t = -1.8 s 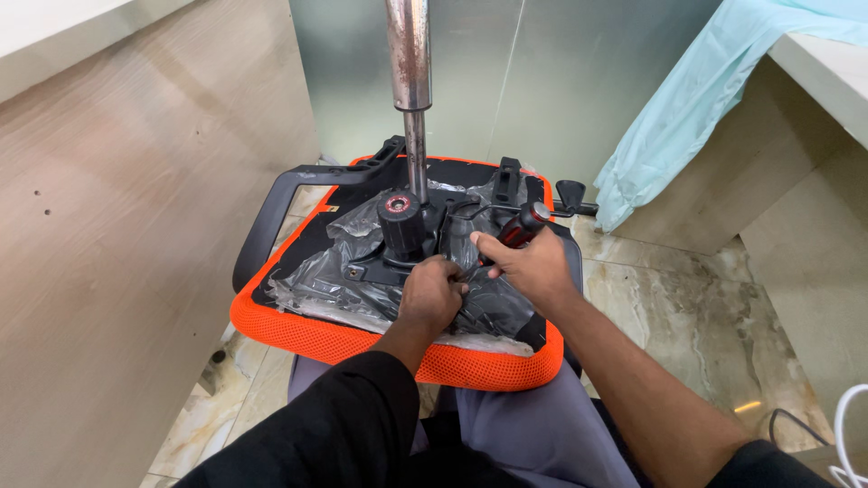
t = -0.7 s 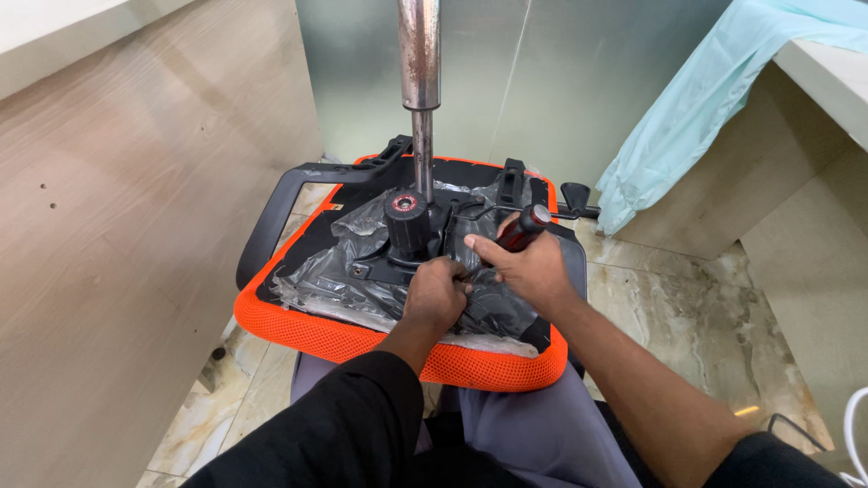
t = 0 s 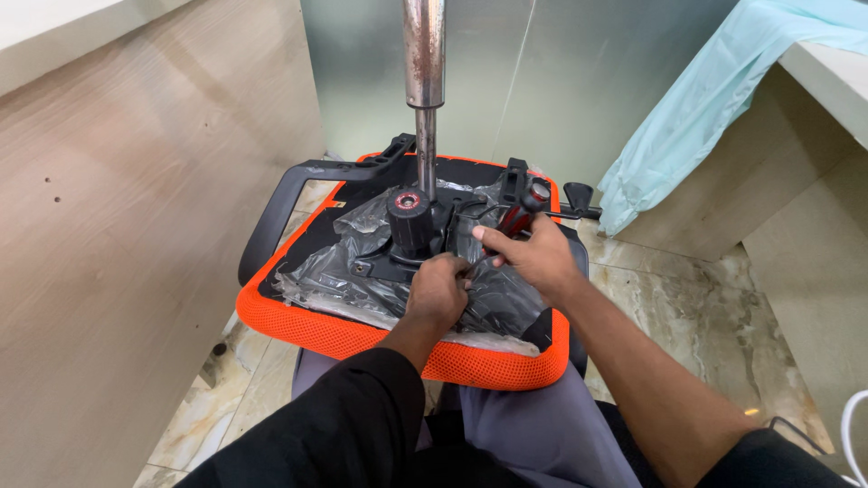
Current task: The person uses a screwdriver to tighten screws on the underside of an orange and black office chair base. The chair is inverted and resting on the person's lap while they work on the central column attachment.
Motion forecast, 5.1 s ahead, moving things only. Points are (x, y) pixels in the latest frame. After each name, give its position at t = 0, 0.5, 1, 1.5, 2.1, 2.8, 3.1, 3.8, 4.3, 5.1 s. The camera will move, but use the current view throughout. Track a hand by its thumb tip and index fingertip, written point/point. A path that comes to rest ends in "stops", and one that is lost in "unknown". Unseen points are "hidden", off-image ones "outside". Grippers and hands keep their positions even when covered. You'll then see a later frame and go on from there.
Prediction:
right hand: (480, 233)/(497, 231) (487, 240)/(495, 246) (473, 240)/(492, 245) (484, 242)/(504, 251) (479, 251)/(491, 238) (491, 244)/(489, 227) (478, 248)/(486, 234) (494, 239)/(494, 220) (492, 242)/(490, 222) (477, 247)/(504, 243)

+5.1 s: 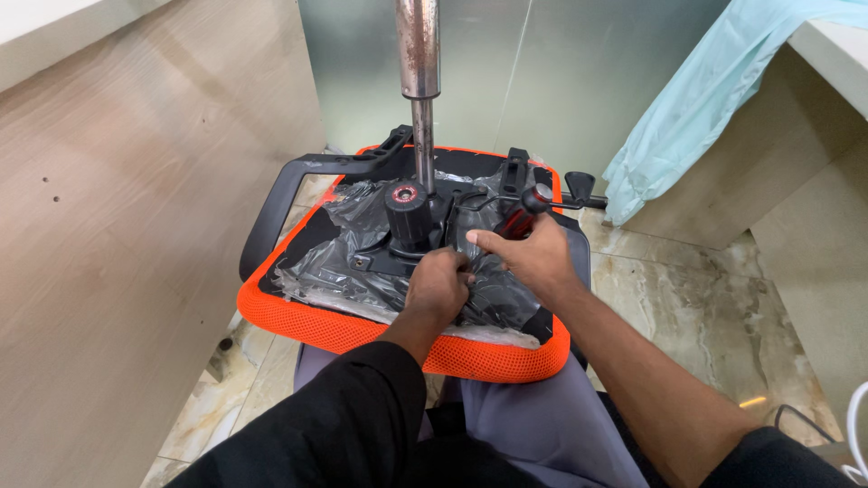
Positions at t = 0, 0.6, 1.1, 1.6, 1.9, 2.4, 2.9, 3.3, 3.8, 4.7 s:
red and black screwdriver: (511, 228) (508, 226) (514, 232) (507, 224) (501, 219) (505, 220) (502, 219) (499, 222) (502, 219) (493, 221)
right hand: (474, 238)/(502, 234) (480, 230)/(496, 230) (486, 240)/(501, 225) (483, 235)/(501, 225) (481, 227)/(494, 212) (483, 235)/(492, 224) (481, 233)/(486, 223) (494, 230)/(489, 207) (497, 225)/(497, 200) (483, 235)/(483, 216)

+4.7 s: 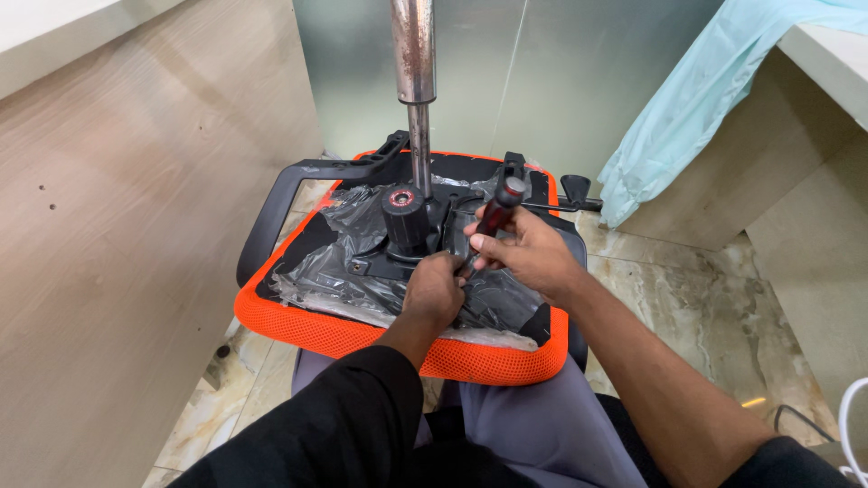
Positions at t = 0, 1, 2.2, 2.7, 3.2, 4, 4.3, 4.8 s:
red and black screwdriver: (488, 225) (500, 225) (498, 229) (496, 225) (507, 229) (504, 241) stops
right hand: (479, 238)/(479, 220) (470, 233)/(487, 230) (489, 234)/(489, 213) (491, 228)/(497, 196) (511, 234)/(515, 200) (499, 223)/(537, 234) (497, 239)/(493, 214) (510, 242)/(501, 218)

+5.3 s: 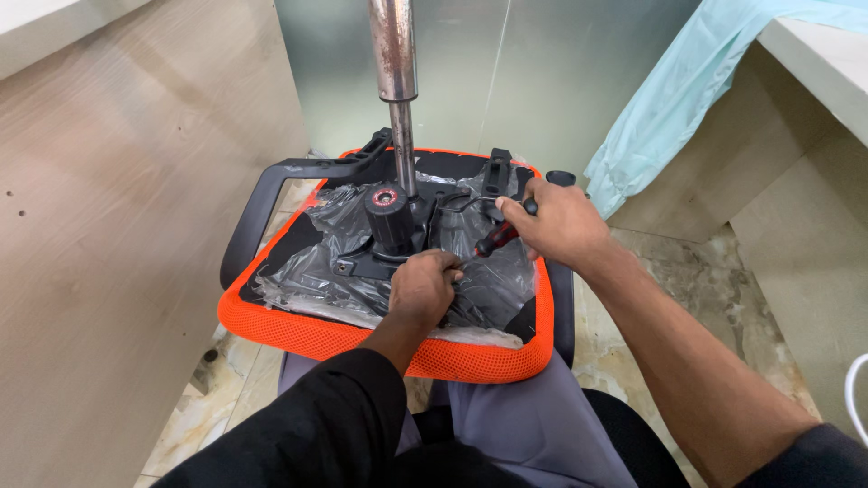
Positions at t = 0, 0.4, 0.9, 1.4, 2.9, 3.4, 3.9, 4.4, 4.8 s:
right hand: (505, 207)/(528, 216) (496, 225)/(508, 216) (497, 230)/(481, 215) (504, 235)/(496, 215) (488, 214)/(520, 217) (505, 200)/(520, 215) (493, 214)/(509, 218) (486, 224)/(495, 208) (491, 232)/(480, 209)

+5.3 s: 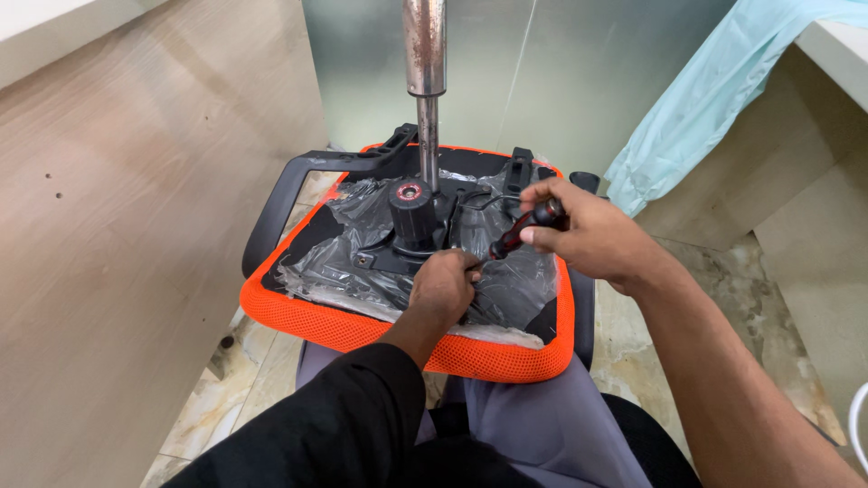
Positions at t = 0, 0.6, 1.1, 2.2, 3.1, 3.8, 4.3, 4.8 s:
right hand: (519, 231)/(518, 203) (521, 228)/(509, 212) (509, 224)/(504, 203) (520, 229)/(520, 201) (524, 209)/(549, 226) (523, 232)/(514, 209) (520, 239)/(515, 216) (510, 231)/(508, 210)

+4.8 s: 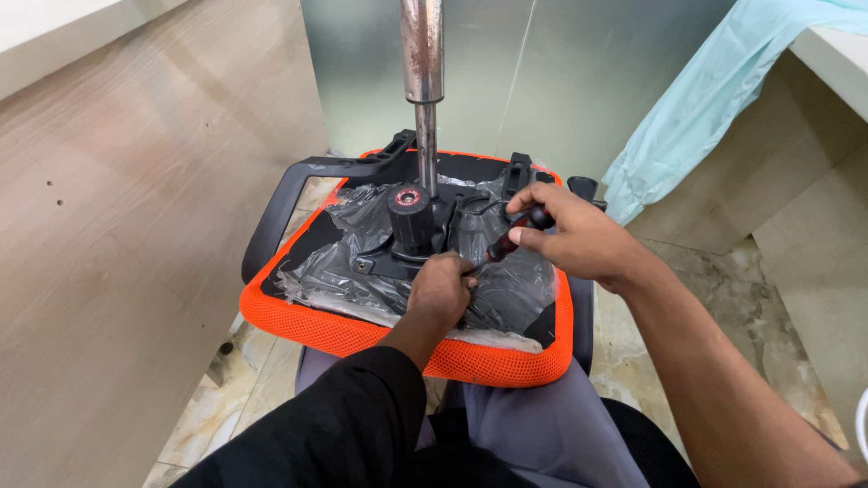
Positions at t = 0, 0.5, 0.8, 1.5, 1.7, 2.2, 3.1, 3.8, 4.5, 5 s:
right hand: (510, 234)/(508, 213) (518, 240)/(529, 216) (510, 220)/(531, 217) (524, 226)/(550, 230) (514, 227)/(512, 209) (512, 223)/(506, 206) (508, 235)/(498, 203) (511, 222)/(525, 214) (511, 213)/(537, 213) (517, 208)/(532, 193)

